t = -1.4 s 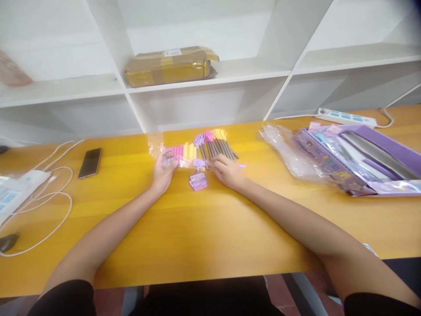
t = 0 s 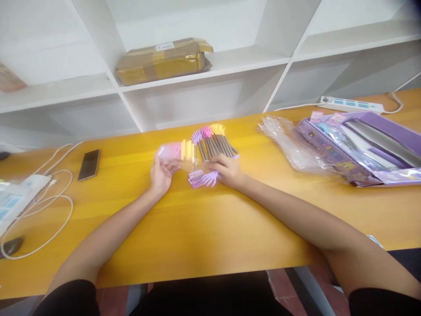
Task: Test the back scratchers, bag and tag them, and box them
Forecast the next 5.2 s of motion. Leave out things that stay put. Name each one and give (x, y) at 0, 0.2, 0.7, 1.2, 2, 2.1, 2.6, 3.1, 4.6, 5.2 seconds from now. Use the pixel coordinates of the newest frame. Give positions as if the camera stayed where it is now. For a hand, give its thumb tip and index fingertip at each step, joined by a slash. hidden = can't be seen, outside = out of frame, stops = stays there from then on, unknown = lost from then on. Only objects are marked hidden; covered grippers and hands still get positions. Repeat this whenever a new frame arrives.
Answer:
purple back scratcher with handle: (219, 171) (219, 172) (214, 164) (214, 161) (214, 160) (215, 160) (213, 163) (211, 166) (186, 162) (174, 164)
long clear plastic bag: (171, 154) (161, 160) (145, 166) (141, 166) (161, 161) (162, 161) (163, 162) hidden (161, 154) (164, 159)
left hand: (156, 153)/(165, 161) (161, 153)/(172, 163) (185, 164)/(188, 164) (181, 162)/(185, 164) (184, 164)/(187, 160) (183, 163)/(185, 160) (186, 165)/(190, 165) unknown
right hand: (209, 167)/(202, 165) (209, 168)/(203, 166) (207, 171)/(200, 151) (207, 161)/(208, 160) (207, 160)/(208, 160) (207, 160)/(208, 160) (206, 165)/(207, 164) (203, 169)/(210, 162) (205, 167)/(207, 164) (202, 174)/(204, 172)

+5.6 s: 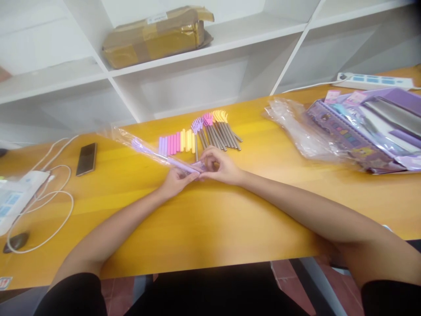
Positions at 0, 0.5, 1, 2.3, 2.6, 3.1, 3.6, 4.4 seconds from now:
purple back scratcher with handle: (166, 160) (160, 159) (159, 164) (167, 156) (168, 155) (174, 155) (172, 156) (173, 158)
long clear plastic bag: (153, 152) (149, 153) (149, 162) (161, 152) (163, 152) (167, 149) (164, 151) (160, 151)
left hand: (198, 174)/(203, 173) (198, 177)/(200, 176) (184, 169)/(192, 156) (184, 158)/(184, 161) (185, 158)/(184, 161) (193, 168)/(193, 169) (199, 174)/(198, 172) (202, 178)/(201, 175)
right hand: (199, 177)/(202, 162) (197, 179)/(192, 174) (199, 173)/(197, 170) (208, 174)/(201, 164) (201, 173)/(198, 172) (199, 174)/(199, 170) (199, 171)/(201, 165) (200, 172)/(197, 162)

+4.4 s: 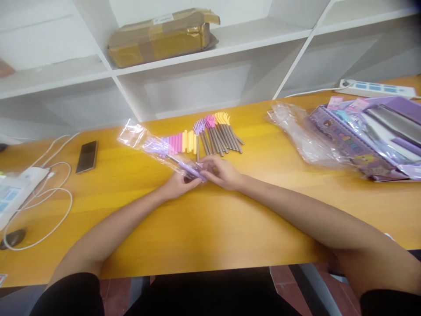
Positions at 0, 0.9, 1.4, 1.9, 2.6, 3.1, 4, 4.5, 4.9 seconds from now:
purple back scratcher with handle: (174, 159) (181, 153) (177, 152) (182, 158) (185, 188) (206, 245) stops
long clear plastic bag: (162, 151) (172, 143) (169, 144) (172, 146) (181, 182) (205, 234) stops
small purple tag card: hidden hidden hidden hidden (198, 169) (200, 168) (200, 167) (205, 159) (209, 173)
left hand: (203, 180)/(202, 176) (198, 173)/(196, 165) (198, 170)/(196, 169) (202, 179)/(200, 174) (168, 150)/(169, 158) (206, 189)/(199, 198) (207, 186)/(199, 192) (205, 182)/(199, 193) (196, 171)/(192, 192)

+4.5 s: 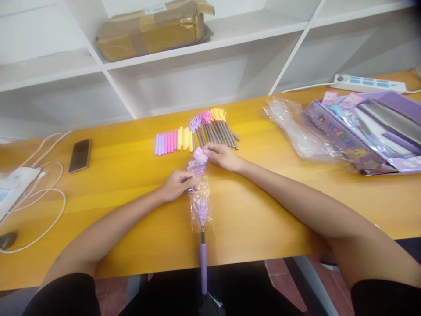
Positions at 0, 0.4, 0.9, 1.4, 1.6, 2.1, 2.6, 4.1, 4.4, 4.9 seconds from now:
purple back scratcher with handle: (203, 244) (203, 245) (204, 245) (204, 241) (204, 242) (204, 241) (204, 240) (200, 240) (197, 240) (197, 238)
small purple tag card: (201, 156) (204, 170) (196, 176) (197, 173) (197, 167) (197, 166) (194, 171) (193, 180) stops
left hand: (200, 179)/(194, 191) (191, 168)/(188, 190) (191, 173)/(189, 190) (193, 173)/(189, 180) (190, 167)/(185, 181) (190, 166)/(185, 179) (189, 164)/(183, 178) (188, 163)/(184, 177) (188, 164)/(195, 169) (188, 163)/(195, 167)
right hand: (202, 151)/(204, 156) (210, 172)/(207, 170) (202, 186)/(199, 182) (200, 170)/(201, 168) (201, 165)/(200, 162) (201, 163)/(195, 158) (202, 167)/(188, 160) (205, 174)/(201, 176) (207, 170)/(203, 173) (207, 168)/(202, 172)

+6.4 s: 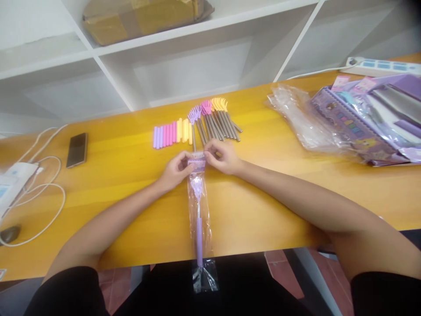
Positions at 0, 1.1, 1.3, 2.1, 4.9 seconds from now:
purple back scratcher with handle: (199, 221) (187, 226) (186, 226) (187, 223) hidden
long clear plastic bag: (200, 221) (188, 225) (186, 225) (187, 223) hidden
left hand: (195, 163)/(193, 163) (198, 169)/(198, 162) (196, 168)/(196, 169) (198, 171)/(197, 163) (180, 150)/(185, 152)
right hand: (204, 154)/(206, 156) (204, 173)/(203, 174) (205, 173)/(203, 175) (200, 171)/(204, 171) (355, 115)/(369, 115)

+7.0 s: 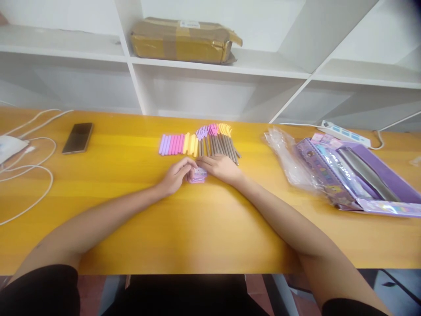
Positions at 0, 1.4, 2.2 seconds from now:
purple-claw metal back scratcher: (199, 144) (202, 146) (214, 140)
left hand: (192, 165)/(195, 169) (201, 185)/(204, 172) (158, 147)/(156, 136)
right hand: (205, 164)/(198, 163) (209, 167)/(201, 165) (211, 167)/(205, 169)

